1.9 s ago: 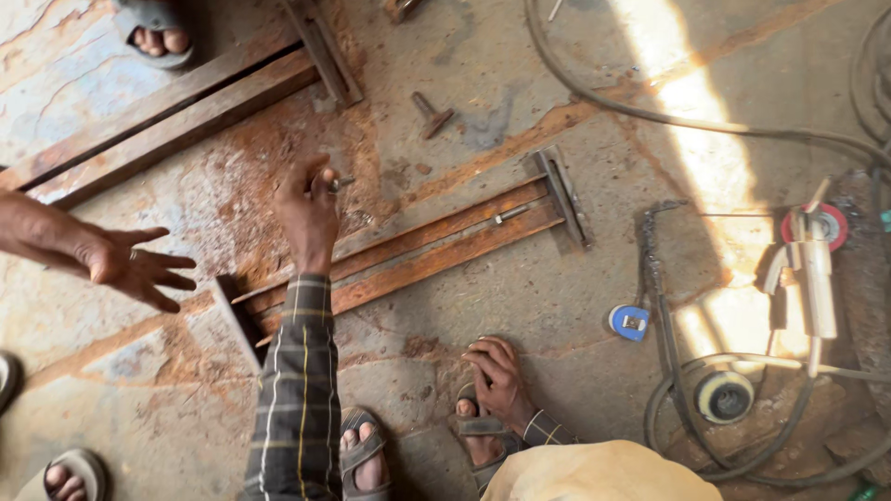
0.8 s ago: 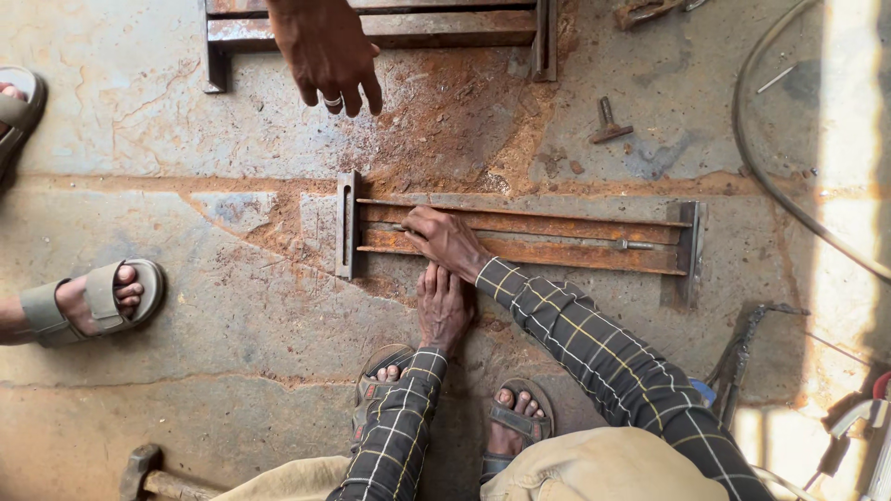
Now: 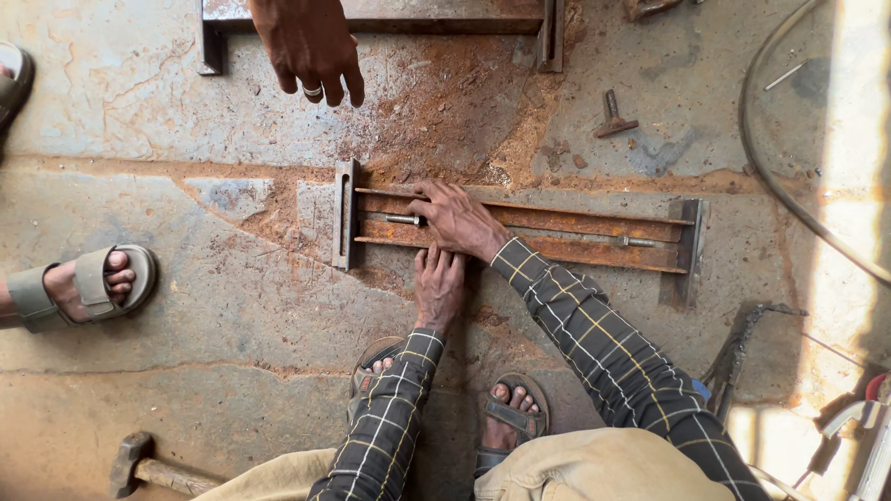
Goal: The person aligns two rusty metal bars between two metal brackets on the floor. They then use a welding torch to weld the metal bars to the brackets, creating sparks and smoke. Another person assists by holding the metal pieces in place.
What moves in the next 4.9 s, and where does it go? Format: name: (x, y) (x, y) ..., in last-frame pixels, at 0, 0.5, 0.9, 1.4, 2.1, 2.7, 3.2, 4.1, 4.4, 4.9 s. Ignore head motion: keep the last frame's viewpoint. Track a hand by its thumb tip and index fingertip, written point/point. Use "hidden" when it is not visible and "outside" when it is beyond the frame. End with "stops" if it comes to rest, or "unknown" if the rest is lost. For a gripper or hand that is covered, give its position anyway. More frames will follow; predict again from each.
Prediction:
T-shaped metal piece: (614, 118) (614, 118) (614, 118) (614, 118) (549, 232) (536, 232) (542, 230) (542, 233) (531, 231) (549, 170)
right hand: (426, 221)/(411, 205) (426, 228)/(411, 208) (427, 217)/(410, 207) (545, 159)/(534, 142) (556, 227)/(550, 219) (551, 233)/(538, 226) (550, 223)/(545, 218) (571, 237)/(547, 221) (558, 237)/(531, 224) (555, 182)/(548, 165)

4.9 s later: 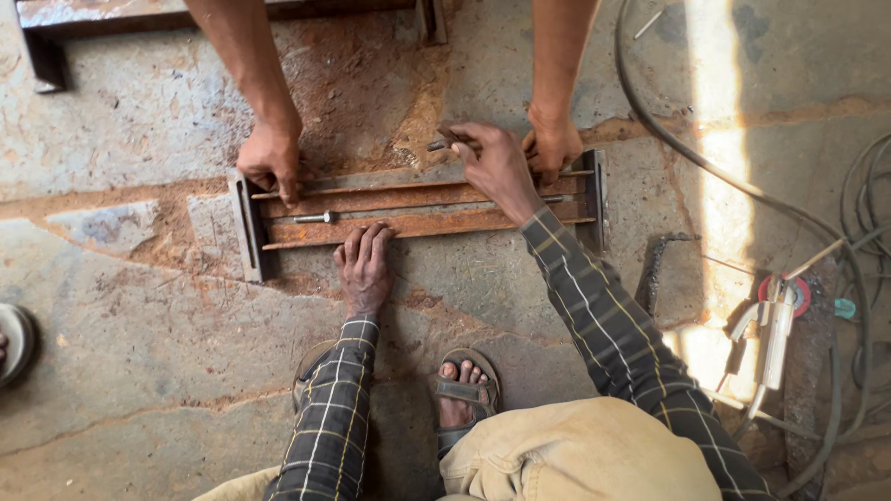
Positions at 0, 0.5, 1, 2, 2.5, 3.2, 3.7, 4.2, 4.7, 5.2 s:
T-shaped metal piece: (445, 139) (483, 101) stops
slotted metal bracket: (596, 200) (596, 200) (596, 200) (596, 200) (596, 200) (663, 268) (618, 241) (591, 214) stops
metal grounding hook with cable: (650, 271) (650, 271) (650, 271) (656, 278) (681, 253) stops
rusty angle iron bar: (427, 225) (458, 214) (481, 212) (481, 219) (482, 205) stops
rusty angle iron bar: (420, 192) (420, 192) (438, 183) (458, 187) (477, 171) stops
left hand: (377, 252)/(388, 231) (415, 231)/(410, 217) (475, 194)/(461, 165) (472, 195)/(465, 166) (547, 245)/(546, 238) (661, 299)/(656, 257) (633, 268)/(624, 257) (600, 266)/(584, 233) (587, 264)/(576, 260) (584, 253)/(587, 268)
right hand: (454, 152)/(443, 135) (553, 256)/(555, 245) (601, 267)/(622, 252) (651, 299)/(665, 287) (634, 278)/(648, 263) (700, 215)/(710, 209) (634, 268)/(628, 264) (608, 240)/(603, 235) (602, 234)/(600, 224) (606, 237)/(611, 214)

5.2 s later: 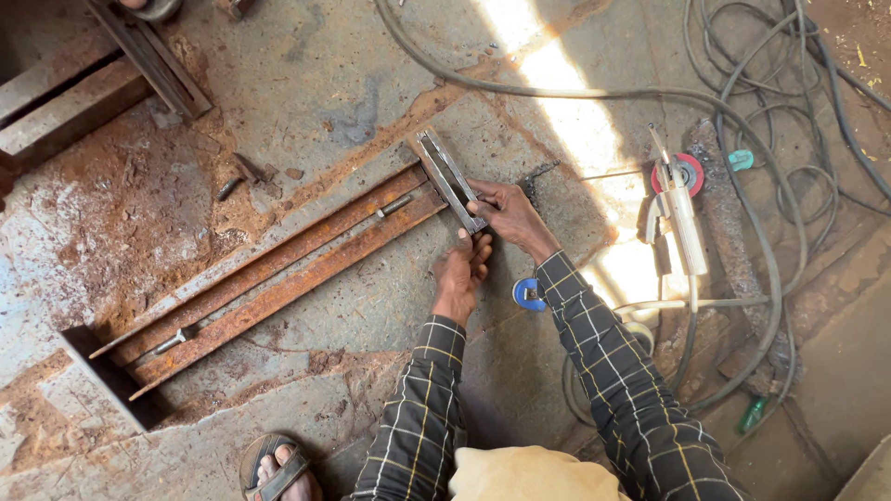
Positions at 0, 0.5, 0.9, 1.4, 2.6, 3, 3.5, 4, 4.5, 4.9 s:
metal grounding hook with cable: (529, 193) (529, 193) (529, 193) (529, 193) (491, 237) stops
welding electrode holder with rod: (682, 221) (682, 221) (682, 221) (682, 221) (682, 221) (682, 221) (679, 204) (744, 268) (752, 418) (631, 375)
right hand: (467, 209)/(463, 181) (468, 208)/(464, 182) (467, 210)/(463, 185) (467, 209)/(462, 185) (520, 266)/(520, 234) (585, 244)/(604, 220) (673, 233)/(703, 203) (706, 288)/(747, 261) (683, 424)/(744, 373) (584, 381)/(660, 343)

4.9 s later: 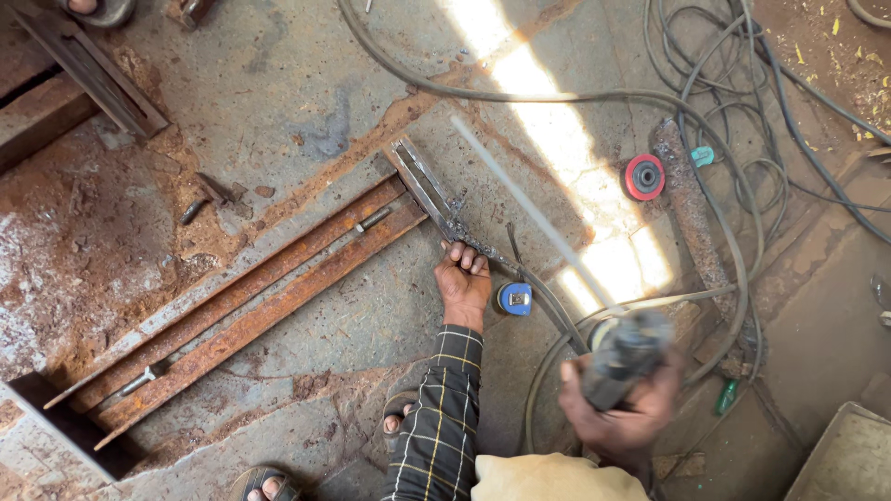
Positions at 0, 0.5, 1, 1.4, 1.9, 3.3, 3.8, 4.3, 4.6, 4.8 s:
welding electrode holder with rod: (622, 362) (518, 334) (512, 341) (513, 339) (519, 349) (526, 342) (513, 343) stops
right hand: (572, 374)/(641, 331) (505, 360)/(549, 306) (501, 361)/(543, 309) (504, 363)/(546, 311) (508, 369)/(549, 316) (510, 361)/(553, 311) (506, 366)/(543, 313) stops

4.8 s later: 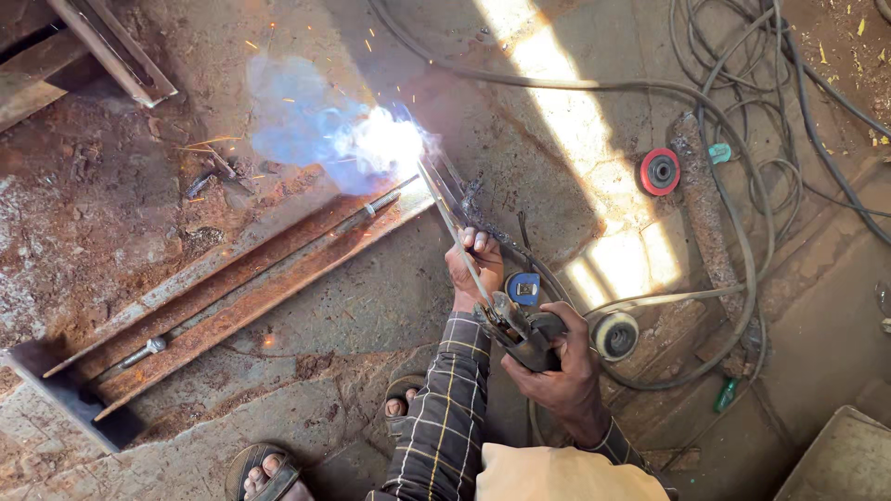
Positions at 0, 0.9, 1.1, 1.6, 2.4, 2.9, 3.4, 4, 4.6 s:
welding electrode holder with rod: (522, 337) (518, 336) (518, 336) (517, 336) (517, 337) (669, 174) (588, 177) stops
left hand: (463, 233)/(461, 239) (461, 232)/(459, 235) (460, 232)/(458, 235) (462, 231)/(459, 235) (457, 235)/(457, 236) (452, 227)/(458, 236) (450, 223)/(458, 233) (383, 253)/(370, 237) (349, 254)/(345, 234)
right hand: (507, 354)/(550, 305) (507, 355)/(549, 308) (508, 354)/(548, 307) (504, 351)/(544, 304) (508, 351)/(546, 309) (675, 187)/(645, 197) (578, 193)/(598, 197) (577, 208)/(609, 187) (365, 206)/(378, 188)

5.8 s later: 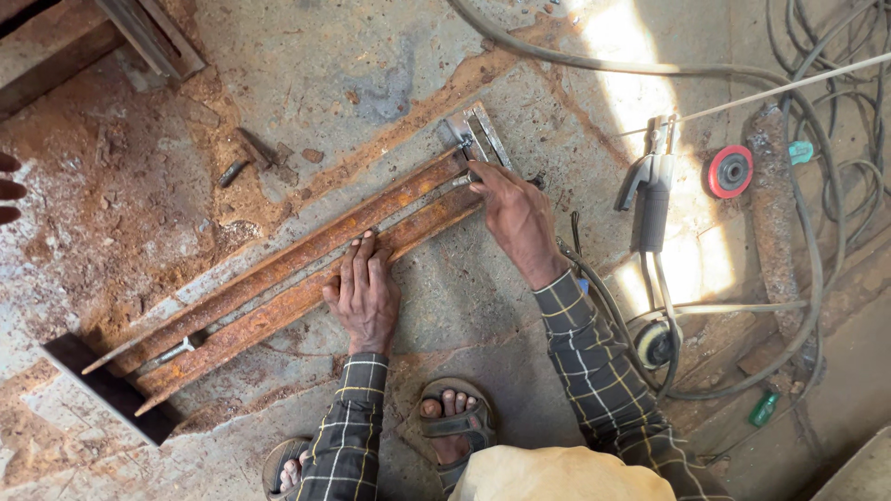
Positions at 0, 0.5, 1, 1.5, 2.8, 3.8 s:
left hand: (377, 258)/(384, 252) (380, 258)/(381, 250) (391, 251)/(390, 239) stops
right hand: (490, 192)/(472, 168) (489, 192)/(466, 170) (482, 182)/(460, 170) (478, 182)/(458, 172) (483, 187)/(447, 165) (480, 188)/(446, 166)

